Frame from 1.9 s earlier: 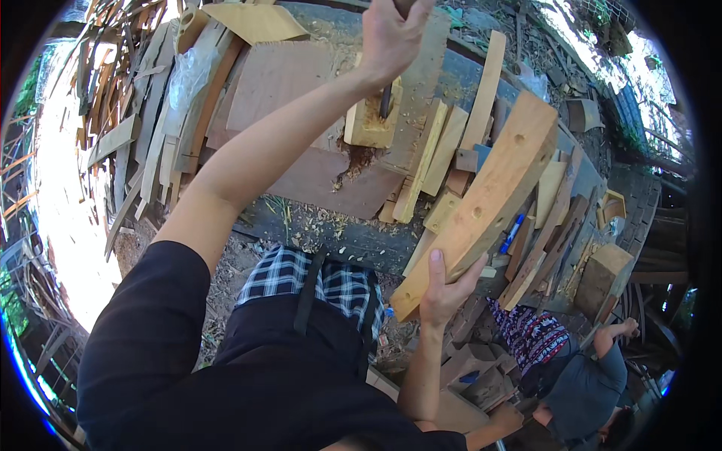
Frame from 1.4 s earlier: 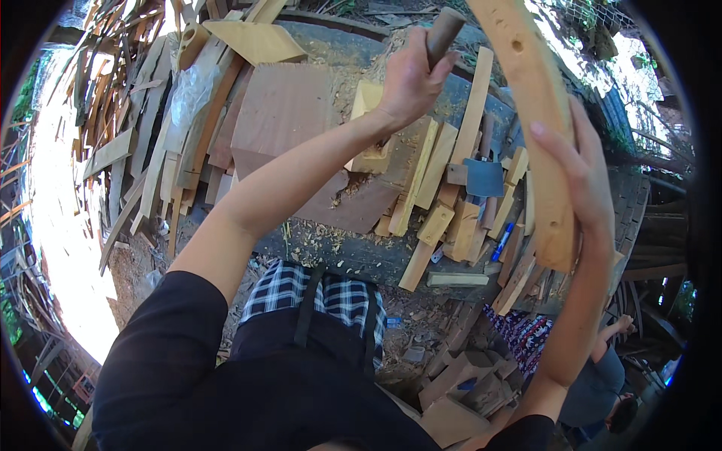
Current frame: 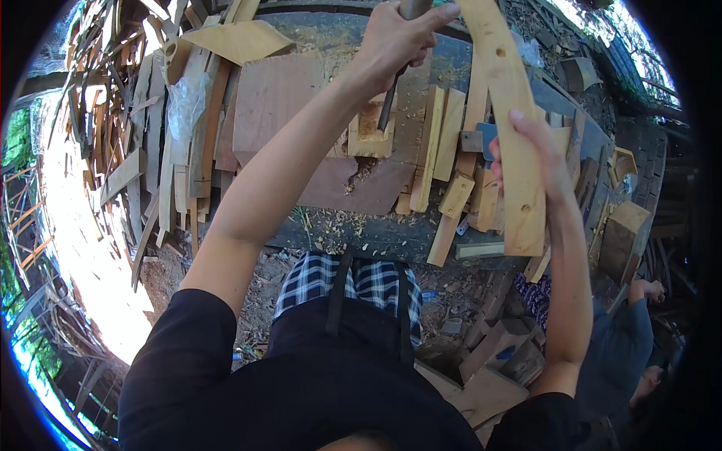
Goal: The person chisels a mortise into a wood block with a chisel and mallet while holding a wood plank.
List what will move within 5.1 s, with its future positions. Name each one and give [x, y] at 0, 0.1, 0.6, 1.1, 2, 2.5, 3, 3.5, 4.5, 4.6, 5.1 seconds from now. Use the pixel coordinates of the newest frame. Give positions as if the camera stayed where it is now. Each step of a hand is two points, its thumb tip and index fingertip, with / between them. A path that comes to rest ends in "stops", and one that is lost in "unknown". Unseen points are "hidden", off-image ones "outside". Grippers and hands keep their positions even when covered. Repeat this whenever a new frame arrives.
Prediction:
wooden-handled chisel: [402, 47] [405, 51] [341, 118] [270, 106] [459, 168] [476, 168] [339, 43] [412, 65] [460, 123] [414, 57] [405, 55]
curved wood plank with holes: [513, 113] [475, 151] [421, 112] [413, 113] [545, 171] [570, 305] [516, 253] [526, 240] [508, 263] [509, 262] [501, 244]
left hand: [454, 8]/[433, 27] [464, 26]/[435, 45] [402, 109]/[379, 130] [272, 55]/[283, 85] [477, 185]/[478, 164] [488, 181]/[491, 165] outside/[367, 18] [466, 66]/[439, 66] [489, 175]/[469, 153] [489, 67]/[441, 72] [461, 54]/[428, 62]
right hand: [514, 115]/[496, 114] [478, 145]/[470, 129] [417, 140]/[445, 100] [407, 141]/[434, 115] [502, 212]/[530, 190] [478, 292]/[523, 267] [473, 286]/[506, 271] [477, 283]/[515, 260] [477, 291]/[504, 276] [471, 290]/[497, 273] [460, 281]/[485, 263]

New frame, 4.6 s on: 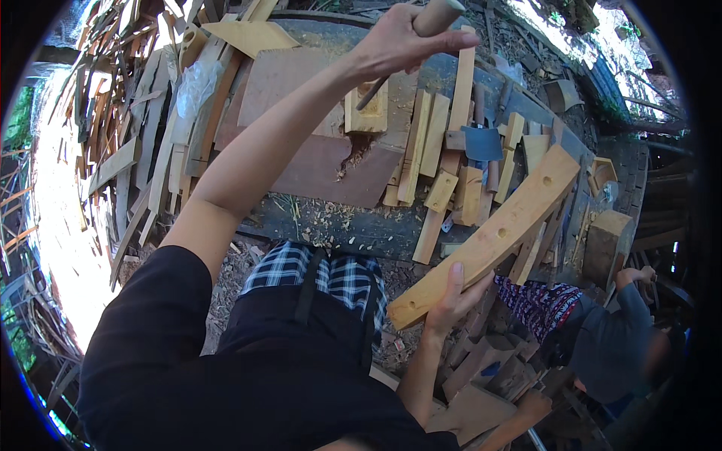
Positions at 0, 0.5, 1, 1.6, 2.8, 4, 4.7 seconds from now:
wooden-handled chisel: [411, 43] [403, 42] [448, 109] [419, 180] [458, 128] [457, 133] [461, 138]
curved wood plank with holes: [496, 239] [488, 217] [568, 251] [515, 242] [510, 186] [509, 201] [573, 270]
left hand: [469, 49]/[431, 58] [447, 40]/[421, 51] [473, 115]/[471, 91] [444, 190]/[442, 182] [483, 142]/[483, 121] [483, 147]/[480, 132] [480, 143]/[476, 133]
right hand: [462, 266]/[486, 255] [451, 253]/[473, 240] [471, 257]/[511, 224] [466, 273]/[499, 261] [466, 258]/[521, 232] [470, 256]/[511, 237] [481, 267]/[521, 245]

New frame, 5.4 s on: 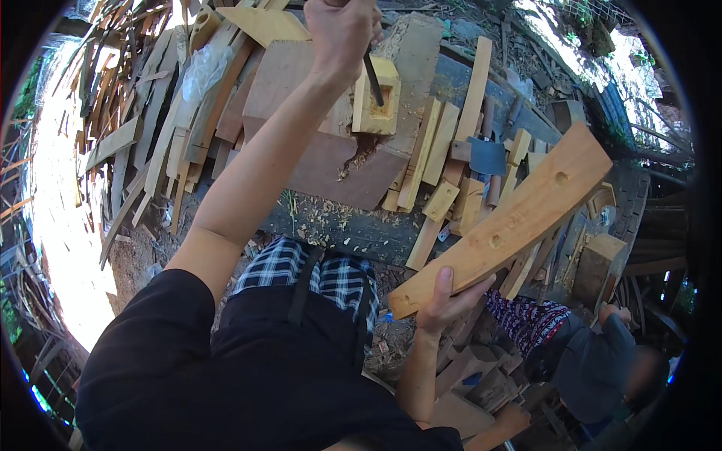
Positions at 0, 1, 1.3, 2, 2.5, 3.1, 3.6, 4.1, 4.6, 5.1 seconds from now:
wooden-handled chisel: [359, 36] [422, 76] [440, 115] [403, 41] [443, 77] [467, 122] [457, 140] [349, 33] [428, 72] [455, 138]
curved wood plank with holes: [510, 229] [585, 276] [521, 194] [514, 240] [572, 261] [575, 217] [506, 198] [510, 222] [518, 211] [573, 306]
left hand: outside/[368, 8] [456, 75]/[451, 67] [471, 116]/[456, 113] [442, 30]/[423, 54] [488, 78]/[471, 79] [489, 126]/[481, 111] [483, 151]/[475, 137] outside/[371, 11] [470, 74]/[453, 76] [486, 141]/[471, 133]
right hand: [449, 271]/[490, 255] [481, 265]/[526, 232] [452, 257]/[500, 237] [456, 281]/[497, 276] [505, 270]/[540, 245] [467, 270]/[516, 239] [469, 268]/[513, 250] [458, 262]/[495, 247] [464, 261]/[500, 243] [475, 299]/[515, 254]

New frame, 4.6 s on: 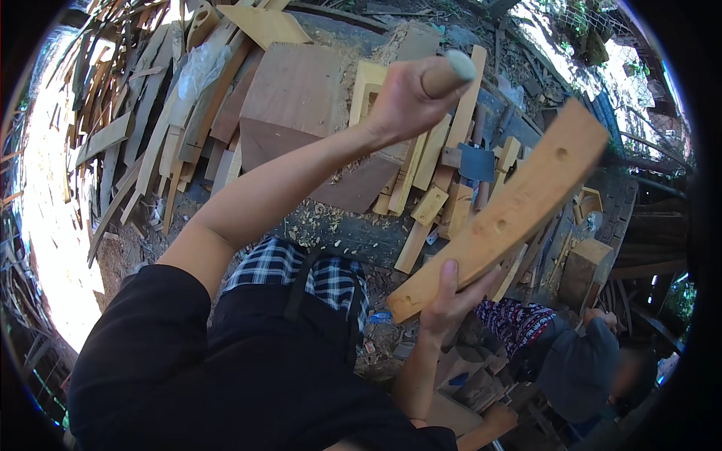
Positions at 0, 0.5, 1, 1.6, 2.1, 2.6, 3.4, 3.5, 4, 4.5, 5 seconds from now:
wooden-handled chisel: [429, 83] [450, 148] [425, 198] [457, 152] [462, 143] [424, 190] [416, 70] [429, 81] [457, 119] [463, 138] [453, 159]
curved wood plank with holes: [508, 220] [559, 310] [525, 240] [505, 231] [525, 176] [540, 238] [538, 248] [562, 257] [572, 219] [577, 263] [501, 208]
left hand: [470, 88]/[453, 89] [480, 152]/[466, 144] [454, 214]/[443, 206] [485, 159]/[471, 149] [477, 147]/[475, 132] [459, 189]/[438, 185] [456, 71]/[438, 80] [466, 84]/[452, 83] [480, 123]/[471, 110] [483, 144]/[476, 131] [490, 162]/[469, 157]
right hand: [455, 266]/[490, 250] [466, 303]/[504, 261] [466, 279]/[509, 270] [454, 270]/[491, 260] [490, 255]/[538, 234] [473, 268]/[513, 250] [483, 284]/[520, 270] [501, 286]/[533, 264] [495, 270]/[538, 245] [487, 287]/[516, 256] [458, 282]/[500, 262]

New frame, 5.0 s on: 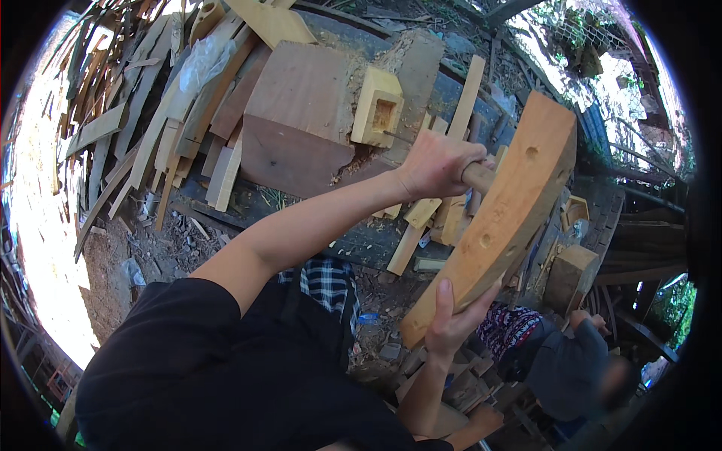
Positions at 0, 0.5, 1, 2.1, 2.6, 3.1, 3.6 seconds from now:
wooden-handled chisel: [458, 168] [457, 182] [456, 167] [381, 66] [392, 49] [419, 55] [466, 127]
curved wood plank with holes: [502, 216] [539, 331] [536, 273] [522, 251] [512, 237] [516, 236] [577, 322]
left hand: [492, 173]/[473, 167] [488, 185]/[467, 180] [486, 175]/[467, 168] [423, 51]/[407, 75] [426, 32]/[411, 59] [458, 53]/[438, 70] [484, 136]/[481, 122]
right hand: [460, 285]/[499, 267] [450, 315]/[489, 286] [441, 304]/[479, 281] [453, 293]/[499, 281] [450, 278]/[488, 269] [460, 274]/[492, 265] [543, 303]/[559, 262]

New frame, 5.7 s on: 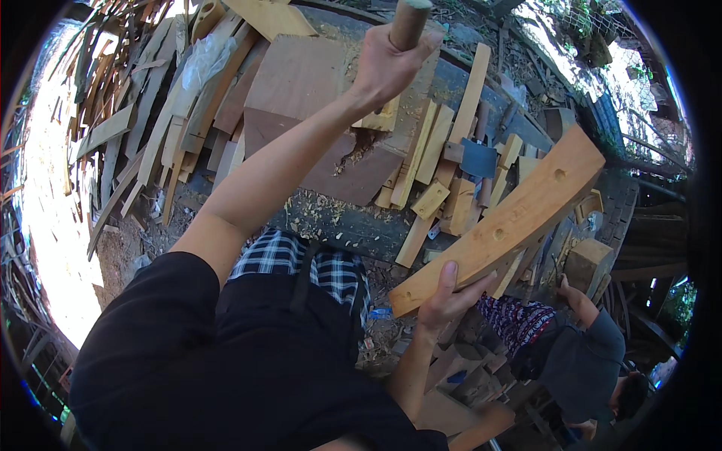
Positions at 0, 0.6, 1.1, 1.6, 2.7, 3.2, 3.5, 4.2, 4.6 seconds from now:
wooden-handled chisel: [400, 43] [432, 102] [356, 46] [398, 51] [425, 75] [454, 131] [423, 191] [396, 45] [430, 89]
curved wood plank with holes: [508, 228] [542, 177] [529, 290] [479, 217] [542, 192] [583, 269] [512, 237] [499, 238] [553, 211]
left hand: [438, 40]/[416, 59] [455, 106]/[451, 97] [387, 27]/[373, 46] [435, 43]/[414, 66] [468, 74]/[449, 77] [472, 132]/[463, 122] [455, 203]/[445, 195] [431, 41]/[411, 62] [459, 88]/[445, 86]
right hand: [452, 264]/[482, 255] [463, 241]/[517, 214] [540, 285]/[519, 278] [468, 239]/[460, 227] [479, 250]/[524, 224] [485, 280]/[530, 249] [472, 269]/[493, 255] [461, 270]/[491, 257] [474, 258]/[521, 236]

